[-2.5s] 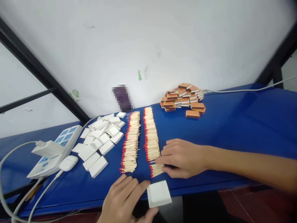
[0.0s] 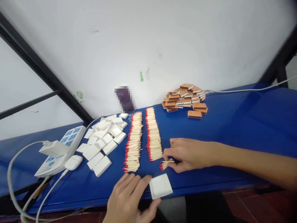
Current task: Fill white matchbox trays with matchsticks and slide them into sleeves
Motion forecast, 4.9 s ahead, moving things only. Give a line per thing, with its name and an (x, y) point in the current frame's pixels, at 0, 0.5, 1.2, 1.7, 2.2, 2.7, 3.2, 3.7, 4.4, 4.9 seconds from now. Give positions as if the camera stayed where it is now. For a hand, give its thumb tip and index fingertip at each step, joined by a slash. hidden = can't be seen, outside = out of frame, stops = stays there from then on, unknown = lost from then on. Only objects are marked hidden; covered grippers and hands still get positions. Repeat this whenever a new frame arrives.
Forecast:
right hand: (173, 166)/(172, 164) (169, 166)/(171, 166) (168, 168)/(164, 169) (168, 169)/(165, 169) (168, 169)/(165, 169) (168, 168)/(164, 167) (168, 169)/(162, 168) (169, 167)/(169, 171) (173, 165)/(172, 170) (175, 164)/(174, 165)

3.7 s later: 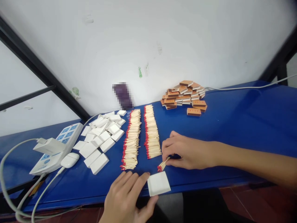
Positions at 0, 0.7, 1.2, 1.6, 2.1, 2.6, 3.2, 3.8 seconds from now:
white matchbox tray: (159, 184) (159, 184) (159, 183) (159, 182) (157, 181) (156, 178) stops
bunch of red-tipped matchsticks: (163, 164) (165, 165) (166, 159) (160, 175) (158, 182) (153, 183) (154, 183) (157, 180)
right hand: (167, 165)/(167, 168) (171, 163)/(171, 167) (173, 161)/(172, 162) (166, 175)/(161, 177) (165, 182)/(161, 186) (162, 192)/(155, 190) (159, 181)/(155, 185) (170, 179)/(171, 177)

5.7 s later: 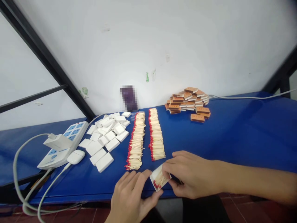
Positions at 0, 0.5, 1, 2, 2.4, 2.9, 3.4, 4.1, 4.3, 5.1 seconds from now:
white matchbox tray: (160, 178) (159, 178) (158, 177) (155, 172) (157, 173) (156, 173) (157, 176) (159, 178) (160, 180) (160, 182)
bunch of red-tipped matchsticks: (161, 180) (160, 180) (160, 180) (156, 175) (157, 177) (158, 177) (158, 181) (160, 182) (161, 184) (162, 186)
single red-tipped matchstick: (173, 179) (173, 179) (173, 179) (173, 179) (173, 179) (173, 179) (172, 176) (171, 166) (171, 166) (170, 163)
single red-tipped matchstick: (185, 190) (185, 190) (185, 190) (185, 190) (185, 190) (185, 190) hidden hidden hidden (172, 163)
left hand: (160, 186)/(152, 175) (160, 186)/(152, 174) (155, 184)/(150, 174) (151, 180)/(148, 171) (153, 180)/(150, 173) (153, 180)/(147, 170) (151, 184)/(147, 173) (152, 186)/(148, 174) (153, 187)/(150, 175) (154, 187)/(151, 177)
right hand: (174, 183)/(175, 183) (171, 185)/(171, 184) (167, 172)/(170, 169) (173, 179)/(161, 180) (170, 180)/(160, 180) (174, 179)/(178, 182) (175, 179)/(181, 175) (173, 167)/(177, 171) (175, 169)/(175, 172) (176, 163)/(176, 164)

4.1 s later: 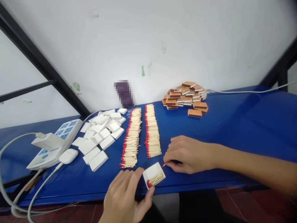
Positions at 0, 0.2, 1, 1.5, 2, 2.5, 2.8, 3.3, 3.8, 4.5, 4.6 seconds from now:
white matchbox tray: (154, 176) (155, 178) (156, 180) (157, 179) (154, 175) (155, 175) (155, 175) (156, 177) stops
single red-tipped matchstick: hidden hidden (167, 161) (168, 160) (168, 158) (159, 160) (154, 174) hidden hidden hidden hidden
left hand: (147, 183)/(143, 172) (148, 185)/(145, 173) (149, 185)/(146, 174) (151, 185)/(148, 175) (151, 182)/(144, 175) (153, 181)/(146, 172) (153, 183)/(146, 172) (152, 184)/(148, 171) (150, 188)/(148, 173) stops
right hand: (169, 164)/(173, 167) (171, 165)/(171, 169) (172, 159)/(173, 161) (166, 168)/(166, 168) (169, 159)/(169, 159) (161, 161)/(161, 162) (160, 176)/(163, 175) (162, 155)/(160, 157) (155, 154)/(156, 159) (156, 159)/(157, 157) (156, 160)/(157, 158)

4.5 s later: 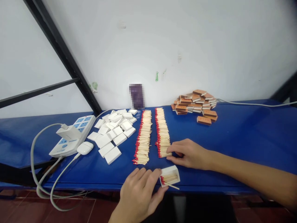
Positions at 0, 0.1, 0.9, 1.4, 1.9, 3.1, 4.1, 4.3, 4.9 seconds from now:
bunch of red-tipped matchsticks: (169, 178) (169, 179) (170, 181) (171, 182) (172, 185) stops
small bunch of red-tipped matchsticks: hidden hidden (166, 155) (165, 157) (167, 161) stops
right hand: (168, 158)/(168, 157) (168, 159)/(168, 158) (174, 172)/(177, 173) (168, 158)/(168, 160) (170, 162)/(171, 165) (172, 164)/(173, 168) (172, 164)/(171, 165) (173, 163)/(173, 166) (173, 163)/(177, 166)

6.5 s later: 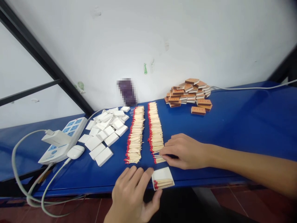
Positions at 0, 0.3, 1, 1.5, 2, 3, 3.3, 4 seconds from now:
right hand: (166, 157)/(169, 161) (165, 157)/(165, 160) (164, 156)/(160, 157) (164, 155)/(161, 157) (164, 156)/(163, 159) (165, 157)/(166, 161) (165, 158)/(167, 161) (167, 159)/(169, 163)

